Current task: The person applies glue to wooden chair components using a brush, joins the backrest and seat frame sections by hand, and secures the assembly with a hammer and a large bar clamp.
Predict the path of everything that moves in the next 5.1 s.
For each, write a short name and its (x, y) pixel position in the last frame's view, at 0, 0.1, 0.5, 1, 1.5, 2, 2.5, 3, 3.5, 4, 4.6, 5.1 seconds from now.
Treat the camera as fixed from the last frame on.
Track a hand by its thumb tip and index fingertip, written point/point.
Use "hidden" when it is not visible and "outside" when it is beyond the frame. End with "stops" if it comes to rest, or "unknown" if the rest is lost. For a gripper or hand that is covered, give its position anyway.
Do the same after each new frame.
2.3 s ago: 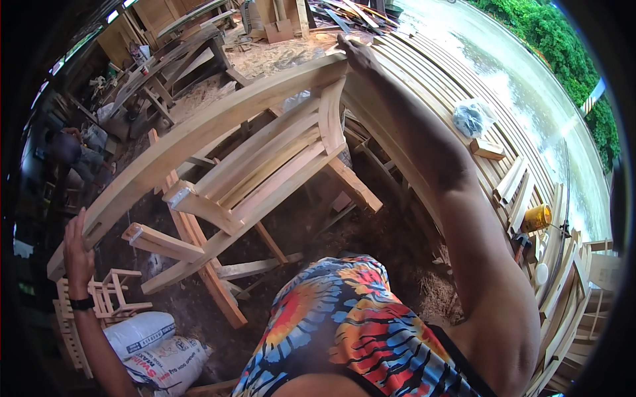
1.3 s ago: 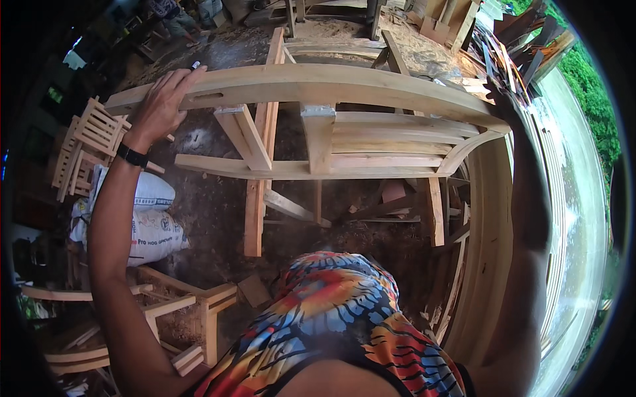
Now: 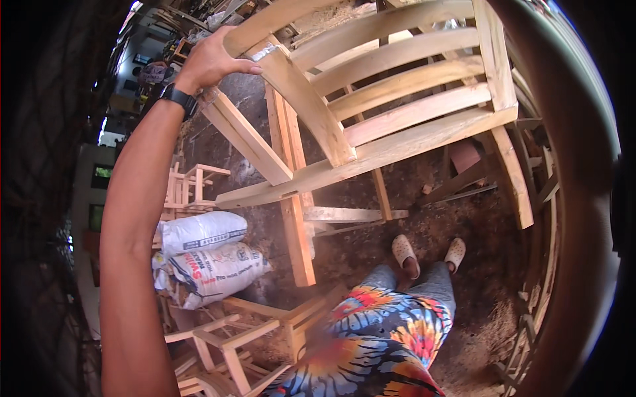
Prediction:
slatted wooden chair backrest frame: (343, 99) (352, 100) (353, 99) (354, 100) (338, 102) (340, 110) (339, 103) (333, 102) (325, 103) (308, 117) (305, 125) (297, 133)
left hand: (256, 67)/(242, 30) (256, 63)/(245, 30) (247, 64)/(240, 33) (254, 67)/(237, 36) (206, 75)/(209, 72) (203, 50)/(218, 59) (212, 49)/(225, 50) (202, 56)/(224, 66) (195, 66)/(210, 61) (174, 76)/(208, 75) (194, 84)/(208, 76) (185, 101)/(199, 87)
right hand: outside outside outside (432, 11)/outside (448, 44)/(442, 33) (457, 68)/(454, 59) (464, 74)/(461, 66) (470, 65)/(468, 58) (265, 144)/(266, 137) (253, 78)/(262, 83) (237, 67)/(243, 75) (215, 91)/(225, 91)

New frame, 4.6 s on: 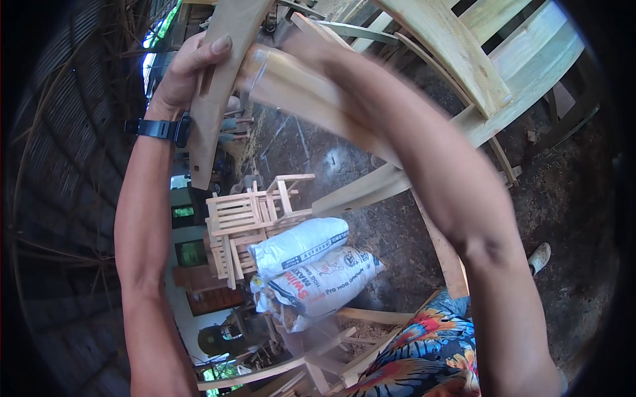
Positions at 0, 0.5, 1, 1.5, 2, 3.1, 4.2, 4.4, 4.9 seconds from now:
slatted wooden chair backrest frame: (417, 69) (415, 78) (407, 89) (409, 83) (402, 78) (425, 86) (429, 96) (430, 61) (429, 69)
left hand: (225, 40)/(247, 40) (220, 65)/(239, 55) (217, 66)/(237, 62) (219, 57)/(240, 51) (226, 67)/(250, 53) (225, 24)/(255, 27) (215, 41)/(248, 33) (201, 32)/(253, 35) (145, 109)/(195, 86)
right hand: (285, 24)/(296, 37) (266, 57)/(280, 61) (281, 178)/(285, 148) (289, 122)/(268, 115) (290, 92)/(271, 79) (278, 55)/(266, 45) (306, 41)/(321, 64) (324, 60)/(344, 84) unknown

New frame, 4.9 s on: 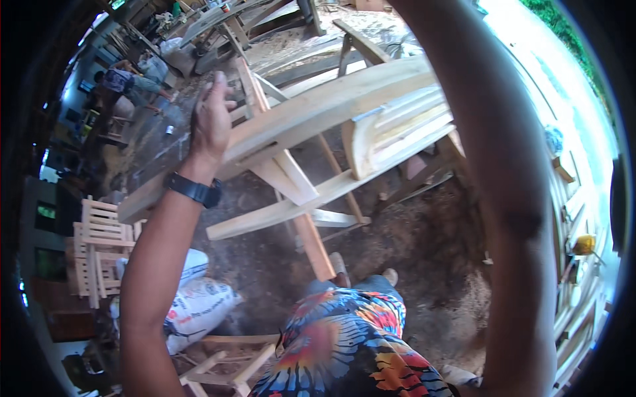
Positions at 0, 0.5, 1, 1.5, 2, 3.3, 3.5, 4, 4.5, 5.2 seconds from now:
slatted wooden chair backrest frame: (348, 134) (344, 114) (348, 110) (353, 120) (359, 123) (358, 127) (350, 126) (353, 119) (376, 117) (376, 117)
claw hammer with orange and black handle: (566, 273) (566, 273) (573, 273) (562, 268) (565, 160) (559, 153) (559, 116) (335, 60) (166, 101) outside
small orange-brown wooden block: (563, 169) (563, 169) (563, 169) (563, 169) (563, 169) (555, 169) (553, 137) (364, 83) (293, 112) (279, 114)
left hand: (217, 74)/(225, 82) (197, 92)/(202, 93) (229, 98)/(218, 111) (284, 74)/(273, 99) (452, 72)/(425, 60) (352, 128)/(305, 79) (305, 154)/(258, 107) (244, 174)/(217, 125) (274, 142)/(243, 93) (264, 139)/(239, 108)
right hand: outside (371, 92)/(373, 74) (552, 261)/(556, 263) (545, 286)/(551, 285) (546, 189)/(548, 183) (557, 169)/(557, 161) (553, 135)/(550, 124) (349, 80)/(340, 63) (263, 90)/(266, 68) outside

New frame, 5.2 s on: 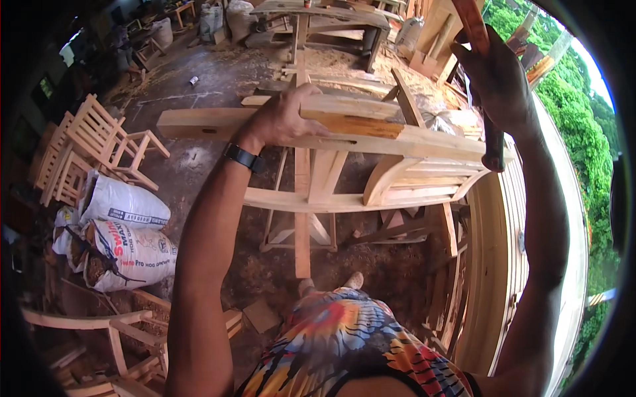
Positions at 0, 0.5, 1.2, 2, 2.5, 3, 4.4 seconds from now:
slatted wooden chair backrest frame: (373, 164) (373, 164) (373, 164) (373, 164) (373, 164) (373, 164) (407, 166)
claw hammer with orange and black handle: (479, 45) (420, 109) (536, 96) (553, 132) (548, 138) (540, 153) (515, 279)
small orange-brown wooden block: (353, 124) (351, 130) (450, 142) (484, 146) (497, 151) (486, 143) (410, 91)
left hand: (330, 135)/(320, 100) (326, 138)/(320, 105) (418, 142)/(408, 112) (466, 150)/(458, 121) (481, 153)/(476, 129) (472, 146)/(464, 121) (408, 89)/(382, 79)
right hand: (453, 60)/(452, 46) (441, 119)/(435, 106) (514, 108)/(516, 86) (540, 134)/(543, 123) (537, 149)/(529, 132) (527, 151)/(525, 152) (487, 217)/(497, 206)

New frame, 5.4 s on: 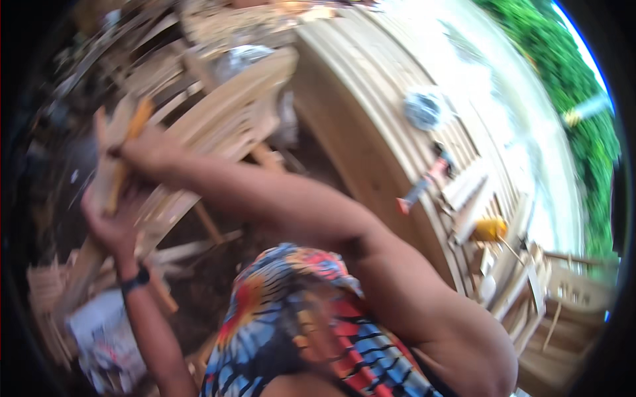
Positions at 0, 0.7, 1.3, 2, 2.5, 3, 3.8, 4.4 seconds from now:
slatted wooden chair backrest frame: (184, 159) (219, 231) (229, 245) (220, 243) (194, 217) (184, 193) (185, 186) (193, 207)
small orange-brown wooden block: (127, 149) (430, 125) (426, 155) stops
left hand: (122, 189)/(100, 179) (206, 301)/(195, 271) (245, 296)/(241, 288) (177, 260)/(183, 263) (153, 227)/(162, 228) (147, 215)/(158, 224) (150, 233)/(156, 240) (147, 212)/(144, 220)
right hand: (118, 147)/(128, 158) (440, 118)/(434, 123) (320, 149)/(329, 149) (307, 150)/(305, 160) (277, 133)/(284, 144) (261, 130)/(273, 142) (277, 126)/(282, 149) (251, 100)/(250, 80)

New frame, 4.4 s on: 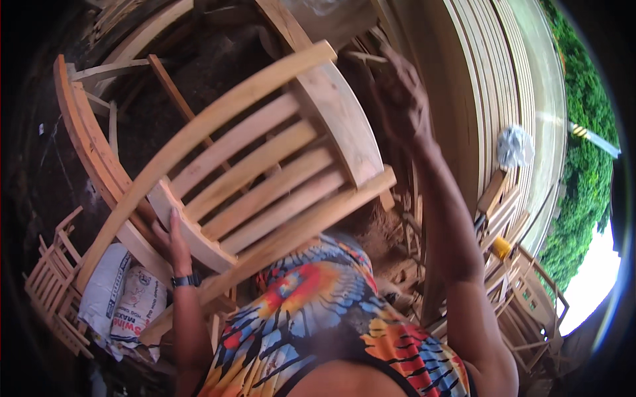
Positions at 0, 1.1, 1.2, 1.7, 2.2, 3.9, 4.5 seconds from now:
long metal bar clamp: (512, 257) (512, 257) (512, 257) (494, 263) (492, 250) (543, 253) (492, 145)
left hand: (172, 212)/(163, 213) (487, 360)/(506, 348) (491, 363)/(508, 356) (514, 340)/(522, 336) (517, 258)/(516, 247) (531, 262)/(534, 257) (521, 193)/(508, 185)
right hand: (376, 86)/(384, 55) (500, 292)/(509, 292) (495, 298)/(504, 299) (461, 309)/(465, 313) (463, 299)/(468, 302) (443, 296)/(455, 286) (408, 306)/(413, 285)

